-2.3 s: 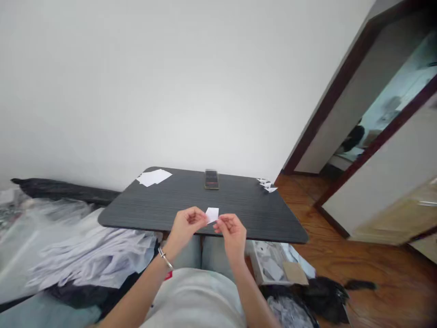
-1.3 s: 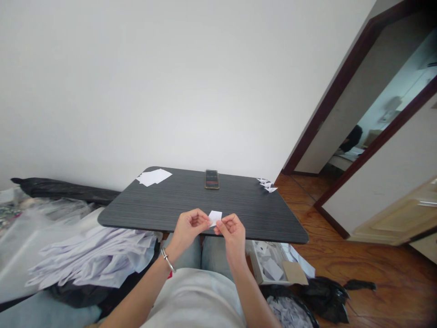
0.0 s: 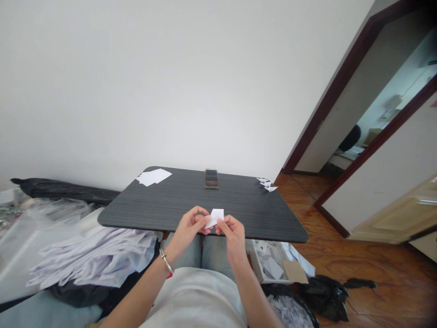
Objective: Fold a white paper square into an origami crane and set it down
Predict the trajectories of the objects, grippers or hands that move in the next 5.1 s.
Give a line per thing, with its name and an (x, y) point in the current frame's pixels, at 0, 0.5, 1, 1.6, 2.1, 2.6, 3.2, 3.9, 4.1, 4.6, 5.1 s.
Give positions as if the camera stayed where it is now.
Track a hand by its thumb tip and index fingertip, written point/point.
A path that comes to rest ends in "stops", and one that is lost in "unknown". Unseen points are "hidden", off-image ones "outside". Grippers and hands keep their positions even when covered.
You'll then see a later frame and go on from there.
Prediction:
left hand: (211, 217)/(209, 216) (216, 225)/(214, 234) (215, 222)/(217, 232) (213, 223)/(215, 230) (216, 223)/(213, 231) (215, 221)/(212, 230) (217, 223)/(215, 231) (213, 224)/(217, 231) (213, 220)/(214, 230) (212, 219)/(210, 230) (212, 221)/(209, 232)

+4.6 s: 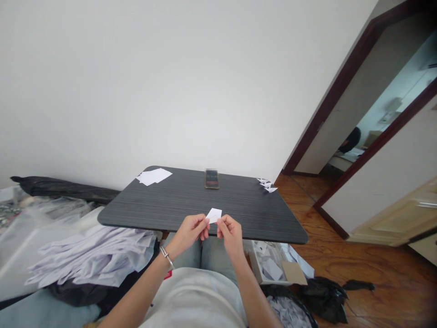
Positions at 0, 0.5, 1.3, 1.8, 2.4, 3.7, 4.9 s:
folded white origami paper: (214, 215) (214, 216) (214, 217) (214, 217) (214, 217) (208, 229) (214, 220)
left hand: (211, 220)/(209, 231) (212, 221)/(209, 232) (212, 222)/(210, 231) (211, 225)/(208, 230) (206, 222)/(210, 228) (207, 220)/(205, 226) (211, 223)/(207, 221)
right hand: (218, 218)/(217, 228) (214, 223)/(216, 230) (216, 220)/(217, 229) (215, 221)/(217, 229) (216, 220)/(217, 228) (210, 225)/(212, 232) (217, 220)/(218, 230)

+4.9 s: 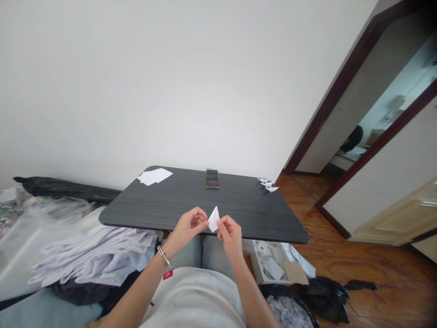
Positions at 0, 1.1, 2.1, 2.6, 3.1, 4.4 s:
right hand: (217, 220)/(218, 229) (219, 219)/(218, 223) stops

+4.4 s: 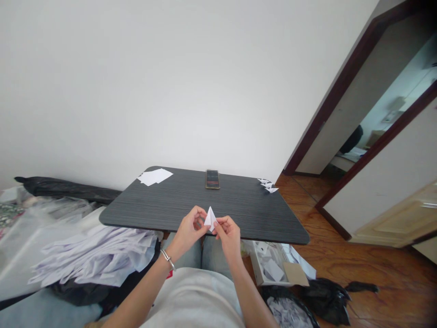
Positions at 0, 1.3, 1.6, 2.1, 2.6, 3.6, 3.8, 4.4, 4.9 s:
left hand: (210, 225)/(207, 219) (207, 218)/(211, 213) (209, 218)/(210, 220) (208, 217)/(207, 225) (211, 220)/(209, 224) (212, 223)/(211, 220) (210, 223)/(211, 226) (209, 222)/(210, 229) (210, 221)/(211, 222)

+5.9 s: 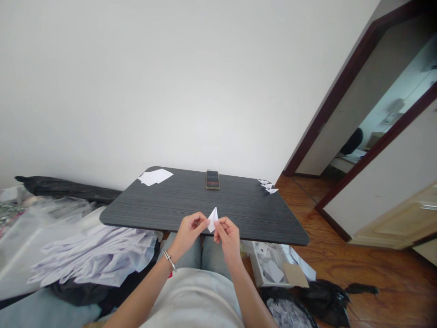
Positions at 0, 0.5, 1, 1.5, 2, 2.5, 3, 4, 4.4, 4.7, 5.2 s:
left hand: (210, 221)/(207, 228) (211, 224)/(211, 216) (209, 218)/(206, 225) (207, 217)/(202, 226) (208, 219)/(203, 227) (208, 218)/(203, 228) (205, 215)/(203, 229) (207, 219)/(202, 219) (207, 219)/(208, 219) (208, 221)/(211, 216) (206, 218)/(211, 215)
right hand: (215, 221)/(216, 228) (216, 221)/(215, 228) (213, 223)/(215, 232) (211, 226)/(214, 218) (216, 222)/(214, 224) (217, 221)/(216, 229) (218, 221)/(216, 230) (215, 222)/(214, 224) (212, 224)/(213, 231) (217, 222)/(217, 230) (217, 221)/(213, 228)

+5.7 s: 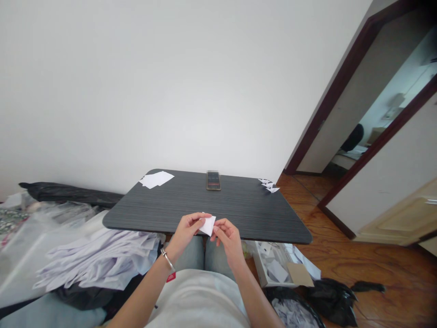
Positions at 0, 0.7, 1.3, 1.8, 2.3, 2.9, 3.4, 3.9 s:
left hand: (207, 220)/(212, 218) (208, 221)/(212, 218) (211, 225)/(215, 224) (210, 225)/(211, 218) (212, 233)/(212, 216) (211, 229)/(213, 211) stops

